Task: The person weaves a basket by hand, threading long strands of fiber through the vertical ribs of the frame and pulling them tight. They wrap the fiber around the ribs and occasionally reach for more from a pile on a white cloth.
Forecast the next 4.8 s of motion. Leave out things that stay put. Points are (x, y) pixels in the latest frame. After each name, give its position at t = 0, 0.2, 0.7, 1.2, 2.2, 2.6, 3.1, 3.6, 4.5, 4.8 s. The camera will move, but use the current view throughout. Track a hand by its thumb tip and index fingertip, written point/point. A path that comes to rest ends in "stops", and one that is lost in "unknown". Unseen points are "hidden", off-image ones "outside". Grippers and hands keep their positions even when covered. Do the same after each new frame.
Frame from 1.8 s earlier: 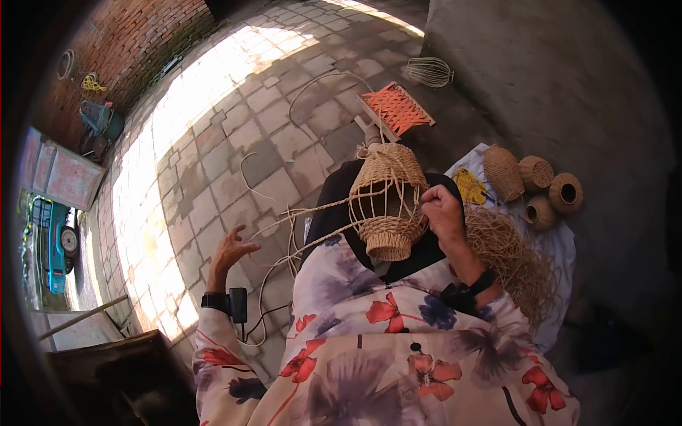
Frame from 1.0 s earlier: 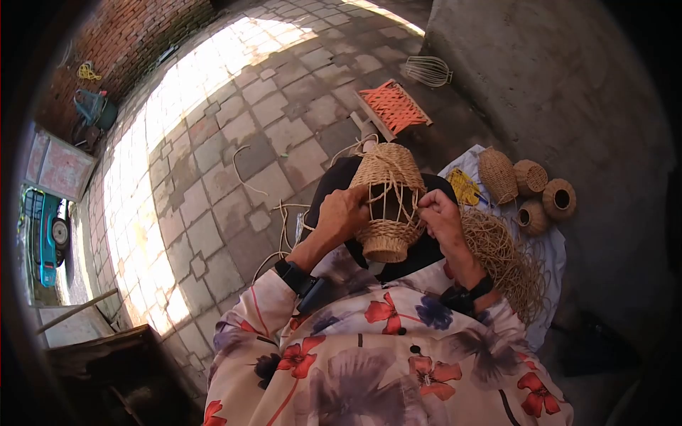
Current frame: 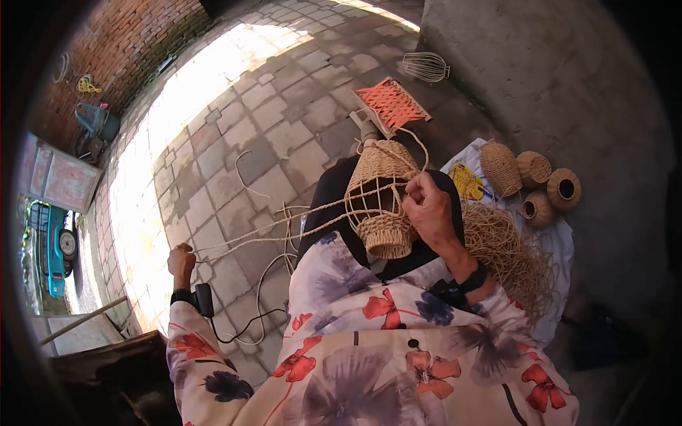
long fiber weaving strand: (277, 224) (311, 213) (295, 195) (303, 219) (306, 225) (302, 222) (386, 201) (367, 192) stops
left hand: (188, 253)/(189, 246) (287, 201)/(288, 193) (246, 205)/(243, 206) (227, 237)/(224, 222) (268, 239)/(269, 234) (244, 242)/(246, 237) (360, 194)/(364, 192) (355, 189)/(356, 180) (354, 194)/(354, 182) (362, 198)/(356, 186)
right hand: (407, 198)/(412, 190) (407, 198)/(413, 190) (408, 198)/(413, 191) (408, 197)/(412, 189) (411, 185)/(418, 179) (396, 188)/(396, 181) (409, 195)/(412, 190) (424, 195)/(427, 193) (411, 189)/(417, 181) (407, 188)/(410, 183)

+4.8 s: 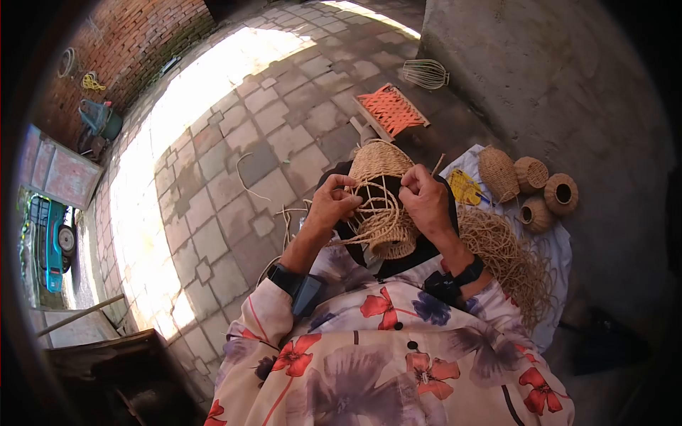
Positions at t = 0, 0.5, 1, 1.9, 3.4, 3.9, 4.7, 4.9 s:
long fiber weaving strand: (368, 192) (367, 200) (315, 210) (365, 208) (334, 203) (332, 211) (322, 188) (334, 170)
left hand: (361, 198)/(355, 187) (354, 201)/(348, 191) (283, 215)/(277, 206) (359, 210)/(352, 207) (323, 205)/(317, 208) (323, 211)/(319, 215) (359, 193)/(359, 195) (362, 194)/(361, 181)
right hand: (404, 188)/(407, 183) (407, 190)/(410, 184) (404, 190)/(408, 185) (411, 193)/(413, 187) (413, 188)/(413, 183) (411, 188)/(414, 184) (392, 175)/(392, 173) (401, 188)/(402, 186)

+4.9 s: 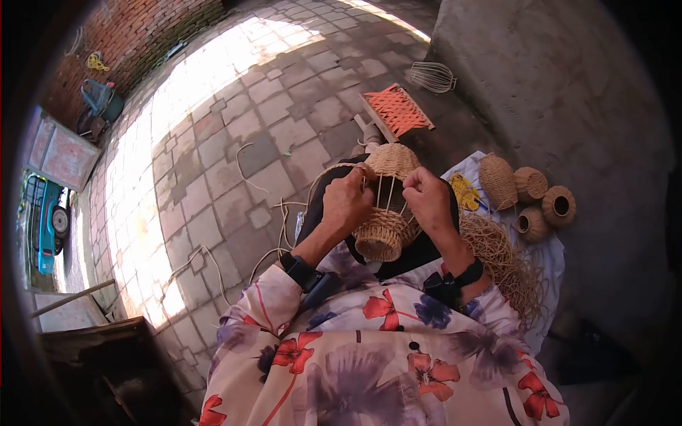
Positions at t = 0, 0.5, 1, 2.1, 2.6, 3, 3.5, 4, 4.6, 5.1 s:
long fiber weaving strand: (341, 166) (328, 198) (367, 187) (340, 201) (378, 191) (324, 193) (366, 176) (337, 206) (299, 212) (307, 207)
left hand: (367, 192)/(367, 179) (319, 213)/(315, 210) (362, 189)/(364, 194) (326, 212)/(324, 202) (358, 193)/(355, 191) (321, 185)/(323, 192) (373, 191)/(370, 187) (329, 209)/(327, 195) (253, 233)/(250, 227) (273, 211)/(268, 215)
right hand: (407, 189)/(408, 187) (418, 189)/(420, 186) (423, 191)/(425, 188) (402, 207)/(412, 190) (408, 202)/(413, 188) (413, 199)/(418, 188) (421, 202)/(427, 195) stops

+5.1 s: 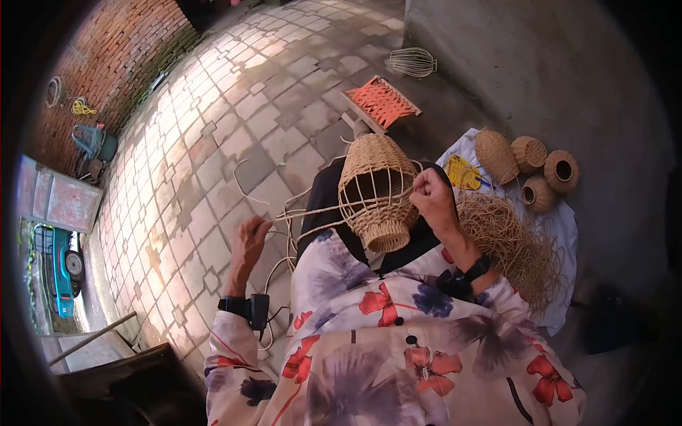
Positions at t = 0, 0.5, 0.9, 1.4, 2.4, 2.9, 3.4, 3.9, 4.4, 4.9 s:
long fiber weaving strand: (302, 214) (357, 208) (275, 231) (352, 209) (313, 209) (316, 178) (333, 160) (356, 195) (343, 175) (341, 159)
left hand: (269, 224)/(265, 228) (346, 209)/(345, 204) (199, 255)/(195, 259) (342, 214)/(340, 212) (323, 205)/(333, 206) (336, 181)/(341, 184) (359, 183)/(357, 171) (349, 184)/(346, 180) (349, 179)/(351, 171) (362, 183)/(367, 158)
right hand: (413, 194)/(418, 189) (412, 194)/(417, 188) (413, 195)/(418, 189) (410, 196)/(414, 190) (383, 175)/(382, 167) (404, 184)/(407, 179) stops

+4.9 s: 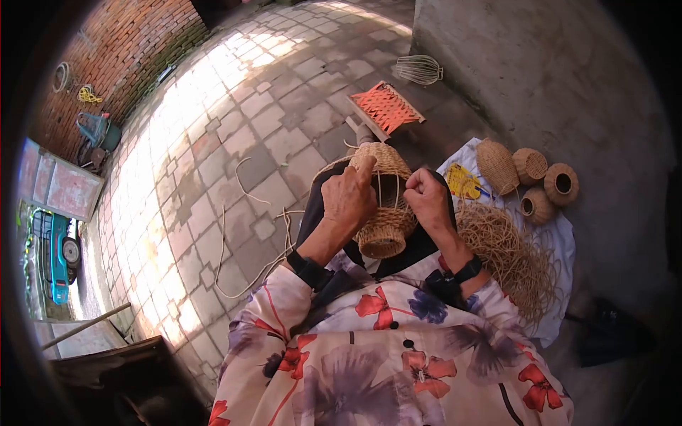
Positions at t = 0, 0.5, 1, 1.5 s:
long fiber weaving strand: (343, 162) (339, 188) (327, 193) (341, 172)
left hand: (362, 187)/(369, 163) (335, 198)/(327, 183) (336, 208)/(340, 211) (352, 210)/(350, 201)
right hand: (409, 190)/(411, 187) (417, 194)/(420, 191) (418, 196)/(422, 193) (423, 196)/(425, 196)

